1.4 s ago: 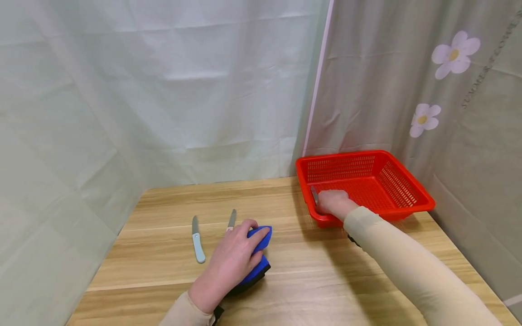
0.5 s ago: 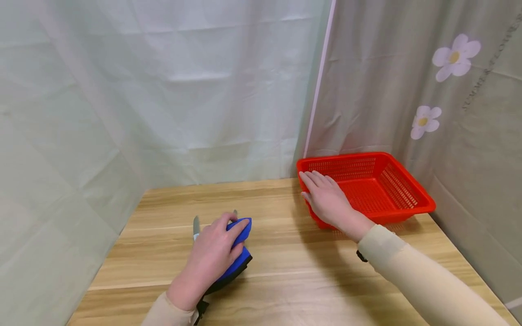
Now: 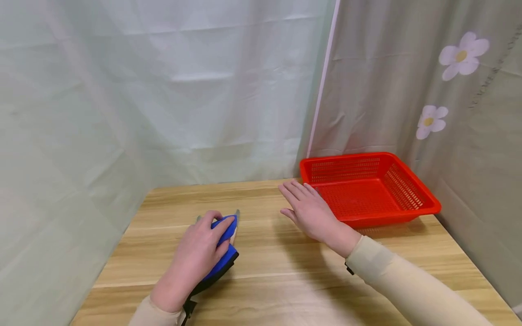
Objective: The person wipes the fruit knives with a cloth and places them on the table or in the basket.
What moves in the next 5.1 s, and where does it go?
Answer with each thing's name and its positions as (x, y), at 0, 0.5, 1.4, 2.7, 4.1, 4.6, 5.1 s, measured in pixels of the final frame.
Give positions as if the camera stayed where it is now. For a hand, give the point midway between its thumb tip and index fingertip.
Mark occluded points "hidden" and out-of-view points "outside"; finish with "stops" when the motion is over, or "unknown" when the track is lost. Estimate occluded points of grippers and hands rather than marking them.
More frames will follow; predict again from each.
blue and black cloth: (223, 249) (212, 249) (203, 252) (207, 252) (240, 241) (252, 238) (256, 238)
pink-handled fruit knife: (236, 227) (236, 227) (232, 227) (247, 223) (288, 222) stops
left hand: (222, 229) (210, 229) (200, 230) (204, 229) (239, 220) (251, 216) (256, 217)
right hand: (272, 200) (245, 225) (223, 249) (232, 249) (274, 248) (280, 245) (283, 234)

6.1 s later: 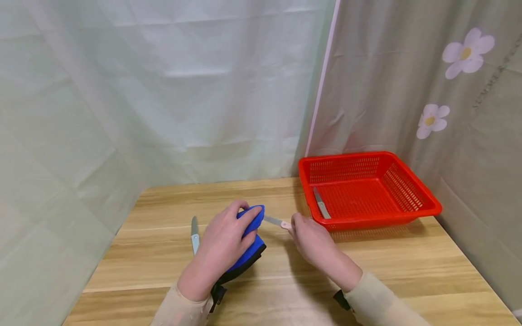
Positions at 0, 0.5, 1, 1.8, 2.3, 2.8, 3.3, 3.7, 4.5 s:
blue and black cloth: (250, 243) (252, 238) (261, 242) (263, 248) (256, 243) (248, 240) (242, 237) (248, 237) (266, 249)
left hand: (250, 220) (251, 215) (261, 220) (263, 225) (256, 222) (248, 217) (240, 214) (247, 214) (266, 226)
right hand: (282, 231) (279, 220) stops

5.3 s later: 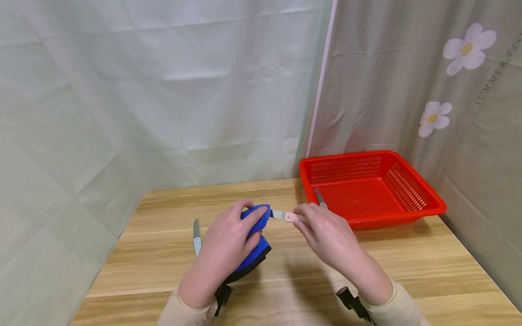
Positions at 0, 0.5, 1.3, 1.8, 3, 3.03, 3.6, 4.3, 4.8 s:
blue and black cloth: (256, 244) (247, 238) (244, 234) (250, 236) (270, 249) (270, 249) (264, 246) (253, 239) (246, 236)
left hand: (255, 221) (246, 215) (241, 211) (246, 213) (270, 227) (270, 227) (263, 223) (251, 216) (244, 213)

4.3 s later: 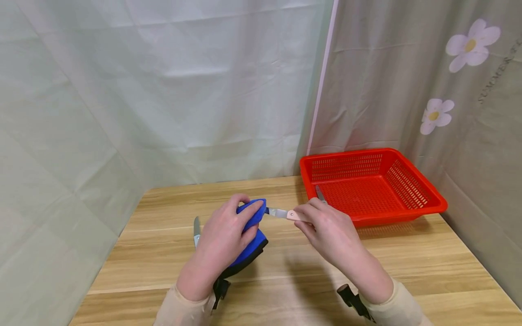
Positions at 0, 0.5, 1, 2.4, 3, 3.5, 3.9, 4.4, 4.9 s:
blue and black cloth: (253, 237) (246, 235) (253, 235) (261, 241) (251, 236) (248, 234) (251, 238) (258, 250) (256, 253)
pink-handled fruit knife: (289, 215) (289, 214) (289, 214) (289, 215) (290, 214) (292, 211) (301, 210) (323, 202) (339, 191)
left hand: (252, 214) (245, 211) (251, 212) (260, 218) (250, 213) (246, 209) (249, 214) (256, 228) (255, 231)
right hand: (285, 221) (286, 220) (287, 219) (286, 221) (287, 220) (291, 217) (298, 216) (322, 211) (341, 199)

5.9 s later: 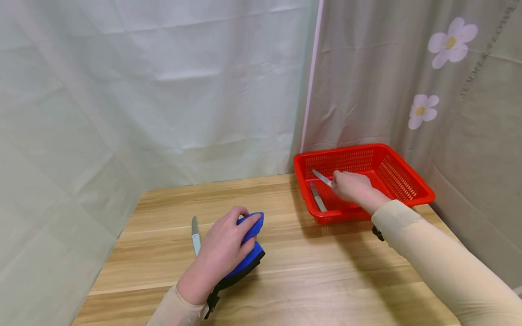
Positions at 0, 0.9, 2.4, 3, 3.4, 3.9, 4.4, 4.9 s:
blue and black cloth: (250, 249) (251, 251) (250, 255) (240, 252) (230, 251) (213, 251) (194, 253) (177, 259)
pink-handled fruit knife: (329, 182) (328, 189) (330, 190) (333, 197) stops
left hand: (249, 227) (251, 230) (250, 234) (239, 230) (229, 230) (212, 230) (190, 230) (173, 235)
right hand: (328, 190) (324, 197) (327, 202) (316, 181) (297, 177) (267, 186) (242, 202) (217, 226)

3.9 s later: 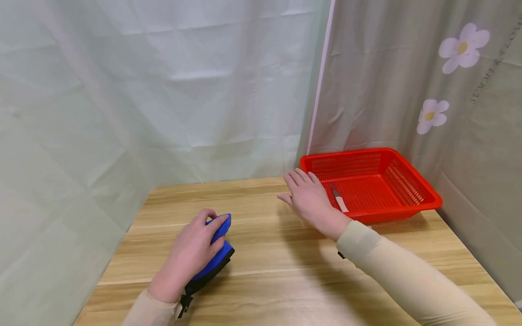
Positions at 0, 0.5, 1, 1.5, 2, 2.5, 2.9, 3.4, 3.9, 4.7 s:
blue and black cloth: (219, 248) (200, 249) (184, 254) (170, 261) (167, 263) (166, 264) (170, 261) (181, 258) (200, 249) (220, 244)
light blue-handled fruit knife: (201, 231) (201, 231) (201, 231) (201, 231) (201, 231) (199, 235) (206, 232) (231, 227) (255, 228) (273, 229)
left hand: (217, 227) (197, 226) (180, 230) (165, 237) (161, 239) (161, 240) (165, 238) (177, 234) (196, 226) (218, 222)
right hand: (273, 186) (247, 201) (223, 223) (200, 243) (193, 256) (193, 263) (201, 259) (224, 251) (249, 250) (265, 242)

